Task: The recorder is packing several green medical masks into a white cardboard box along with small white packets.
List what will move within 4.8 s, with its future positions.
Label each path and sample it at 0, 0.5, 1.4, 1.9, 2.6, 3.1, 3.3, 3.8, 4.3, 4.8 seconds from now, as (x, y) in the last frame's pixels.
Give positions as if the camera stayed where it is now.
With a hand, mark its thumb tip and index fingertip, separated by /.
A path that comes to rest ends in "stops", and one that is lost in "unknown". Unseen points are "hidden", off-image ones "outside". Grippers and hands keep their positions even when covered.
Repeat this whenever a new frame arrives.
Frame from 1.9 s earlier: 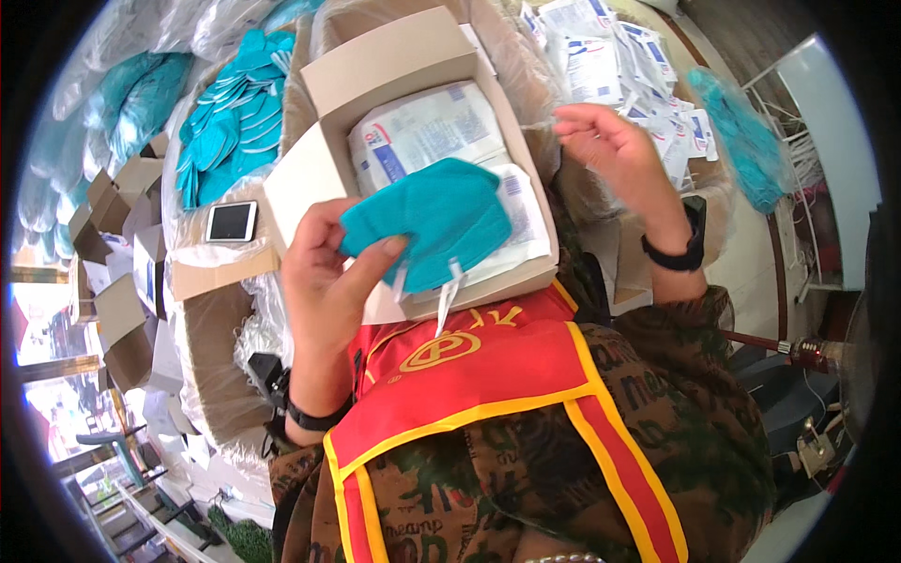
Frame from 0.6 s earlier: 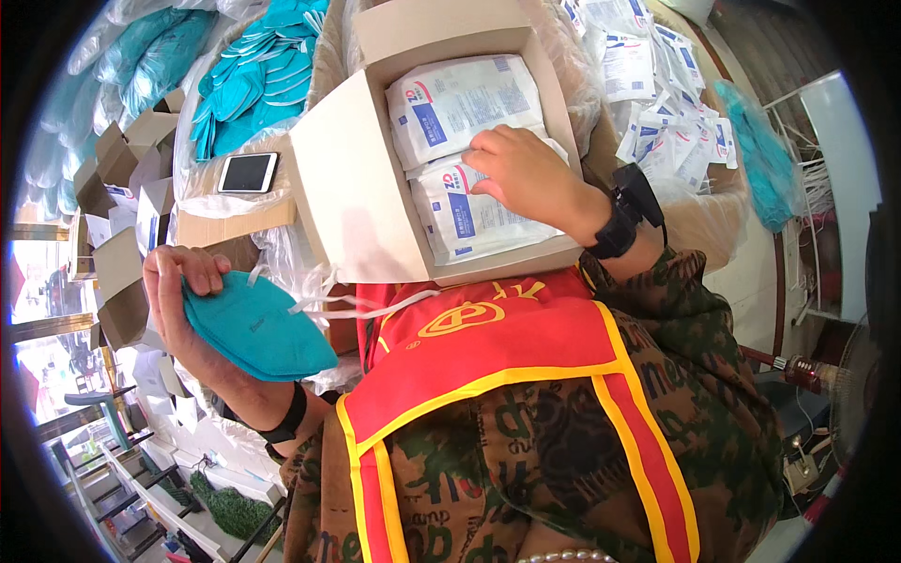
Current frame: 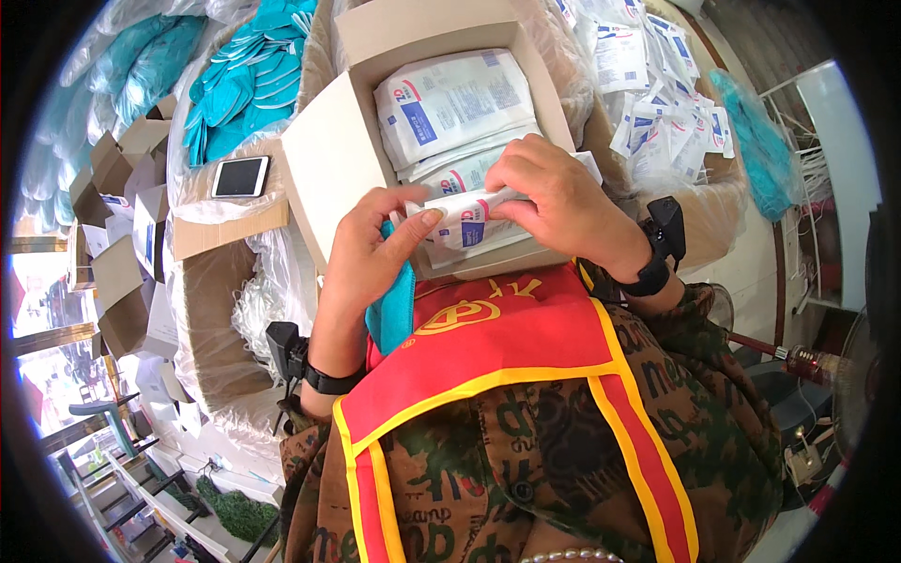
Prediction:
bunch of teal folded masks: (393, 303) (407, 297) (419, 292) (420, 288) (385, 258) (408, 292) (401, 279) (341, 269) (394, 333) (381, 334)
white printed mask packet: (467, 222) (460, 216) (463, 225) (464, 229) (459, 164) (469, 218) (447, 197) (483, 213) (505, 283) (474, 290)
left hand: (429, 218)/(411, 191) (428, 210)/(424, 189) (437, 188)/(432, 187) (427, 186)/(430, 196) (375, 154)/(380, 165) (423, 193)/(419, 194) (388, 173)/(391, 176) (353, 183)/(348, 143) (436, 270)/(456, 195) (445, 269)/(444, 193)
right hand: (501, 212)/(499, 190) (493, 200)/(486, 173) (457, 201)/(460, 187) (451, 199)/(460, 186) (482, 256)/(477, 237) (457, 190)/(461, 180) (467, 241)/(470, 237) (525, 190)/(533, 180) (481, 210)/(479, 209) (460, 239)/(463, 230)

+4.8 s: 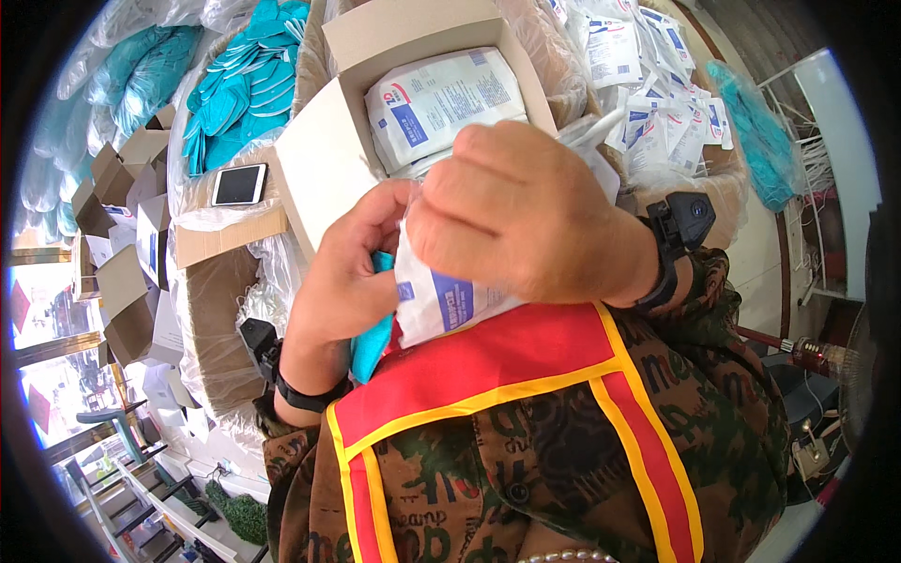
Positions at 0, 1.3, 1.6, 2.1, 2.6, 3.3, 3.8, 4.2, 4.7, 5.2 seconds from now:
bunch of teal folded masks: (372, 338) (392, 376) (362, 367) (351, 356) (326, 223) (361, 185) (415, 185) (401, 211) (364, 252) (369, 275)
white printed mask packet: (458, 293) (470, 315) (447, 254) (461, 255) (566, 168) (701, 137) stops
left hand: (433, 272)/(430, 196) (468, 312)/(464, 268) (418, 287)/(407, 240) (385, 268)/(370, 242) (273, 235)/(260, 241) (316, 197)/(298, 201) (407, 189)/(374, 192) (362, 199)/(356, 197) (292, 157)/(352, 158) (332, 162)/(367, 188)
right hand: (443, 243)/(444, 233) (448, 294)/(444, 282) (522, 218)/(528, 172) (549, 235)/(552, 222) (634, 168)/(630, 164) (697, 161)/(692, 161) (473, 164)/(472, 130) (505, 212)/(507, 192) (418, 278)/(409, 266) (410, 298)/(392, 283)

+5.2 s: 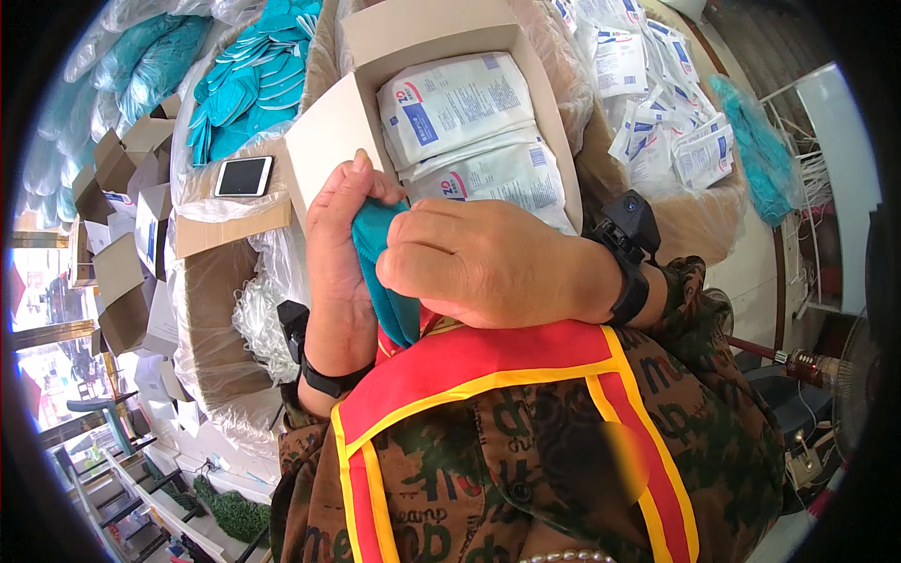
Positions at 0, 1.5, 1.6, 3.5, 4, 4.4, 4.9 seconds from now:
bunch of teal folded masks: (380, 267) (344, 307) (350, 308) (387, 261) (369, 288) (390, 342) (372, 293)
white printed mask packet: hidden (484, 277) (483, 277) (481, 206) (488, 251) (507, 239) (516, 230)
left hand: (348, 155)/(380, 183) (302, 221)/(306, 231) (314, 222)/(316, 230) (384, 161)/(385, 171) (370, 194)/(349, 151) (435, 242)/(435, 179) (348, 216)/(349, 217)
right hand: (420, 292)/(405, 275) (535, 313)/(506, 267) (533, 309)/(506, 266) (466, 299)/(470, 296) (492, 182)/(519, 170) (501, 200)/(506, 193) (537, 229)/(541, 203)

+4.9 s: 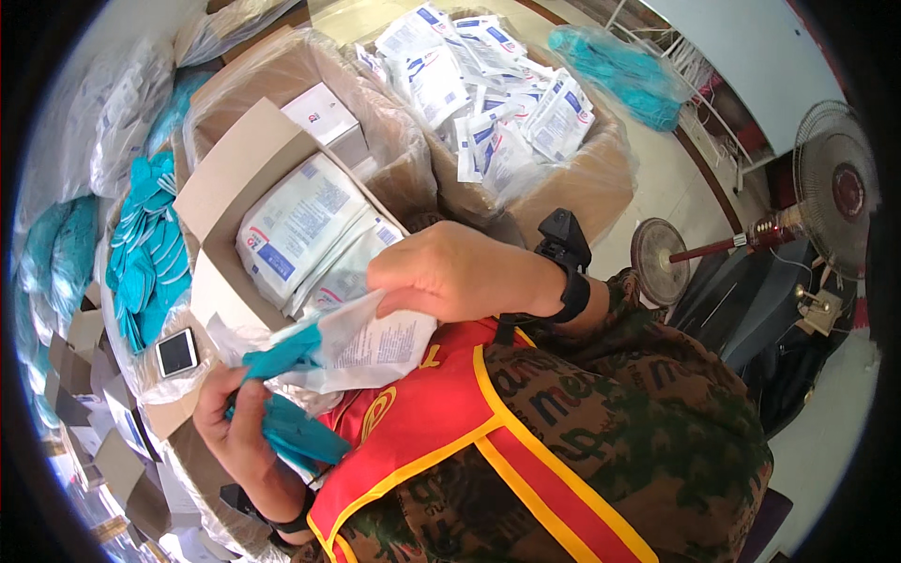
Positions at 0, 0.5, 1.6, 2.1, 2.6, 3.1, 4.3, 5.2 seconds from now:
bunch of teal folded masks: (298, 429) (257, 430) (304, 416) (287, 383) (267, 325) (264, 312) (263, 346) (187, 321)
white printed mask packet: (359, 345) (544, 105) (541, 146) stops
left hand: (250, 380)/(251, 379) (191, 391)/(198, 397) (268, 341)/(263, 333) (193, 315)/(225, 344) (174, 322)/(199, 300) (270, 353)/(232, 285) (339, 372)/(275, 293) (187, 364)/(194, 330)
right hand: (395, 318)/(387, 293) (565, 120)/(558, 114) (330, 304)/(320, 292) (325, 387)/(300, 353) (305, 319)/(252, 276) (298, 312)/(248, 249) (311, 317)/(234, 299) (336, 348)/(319, 334)

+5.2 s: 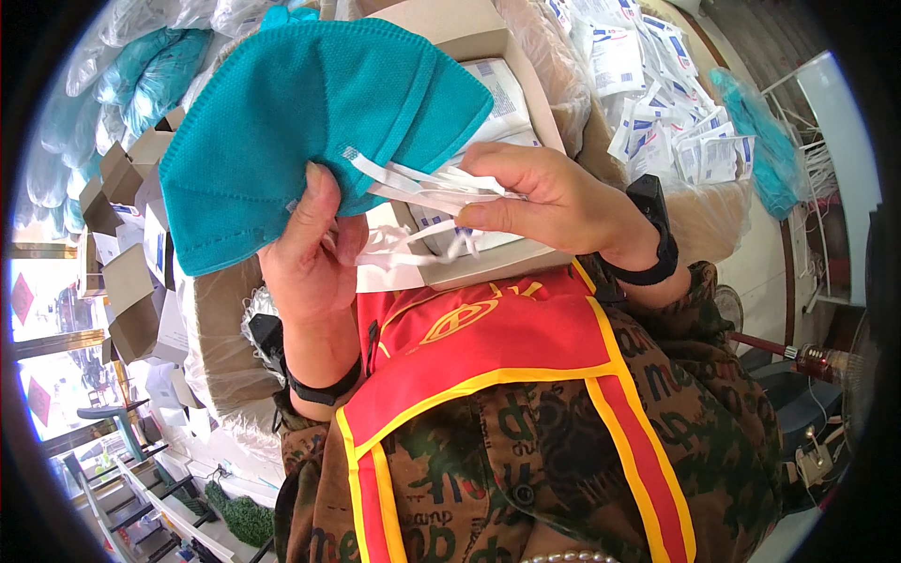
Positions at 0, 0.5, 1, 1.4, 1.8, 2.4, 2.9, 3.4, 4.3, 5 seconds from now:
bunch of teal folded masks: (317, 129) (312, 125) (278, 125) (362, 146) (360, 150) (339, 133) (315, 127) (307, 119) (315, 117) (293, 129)
left hand: (293, 172)/(316, 144) (271, 173)/(338, 153) (272, 173)/(332, 162) (358, 183)/(366, 169) (385, 190)/(372, 155) (330, 163)/(371, 154) (309, 168)/(352, 162) (294, 153)/(350, 151) (296, 153)/(347, 150) (250, 182)/(298, 121)
right hand: (466, 230)/(449, 211) (482, 204)/(450, 190) (471, 279)/(455, 253) (455, 277)/(386, 148) (495, 156)/(480, 137) (450, 224)/(424, 198) (465, 194)/(449, 191) (465, 184)/(455, 167) (491, 162)/(480, 150) (473, 234)/(470, 238)

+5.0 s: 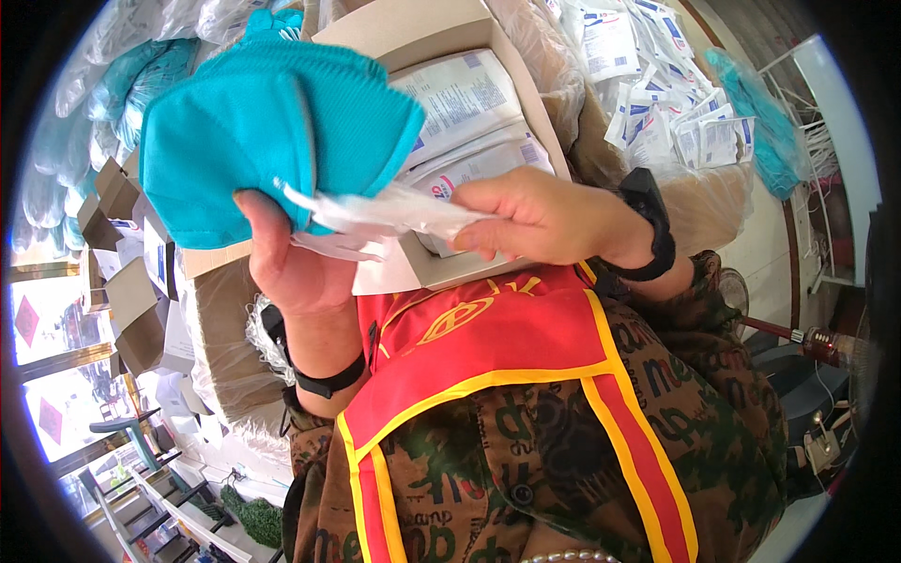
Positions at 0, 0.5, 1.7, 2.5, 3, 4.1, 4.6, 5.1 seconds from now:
bunch of teal folded masks: (275, 141) (236, 179) (487, 285) (396, 341) (379, 283) (463, 326) (468, 330) (403, 307)
left hand: (236, 198)/(281, 130) (219, 251)/(279, 214) (418, 291)/(430, 265) (356, 327)/(339, 281) (338, 292)/(343, 251) (416, 319)/(454, 294) (417, 326)/(458, 299) (351, 302)/(349, 256)
right hand: (466, 237)/(465, 240) (471, 245)/(464, 245) (510, 218)/(509, 204) (641, 308)/(646, 291) (663, 147)/(660, 188) (442, 235)/(420, 235) (443, 249)/(425, 244) (580, 260)/(595, 246)

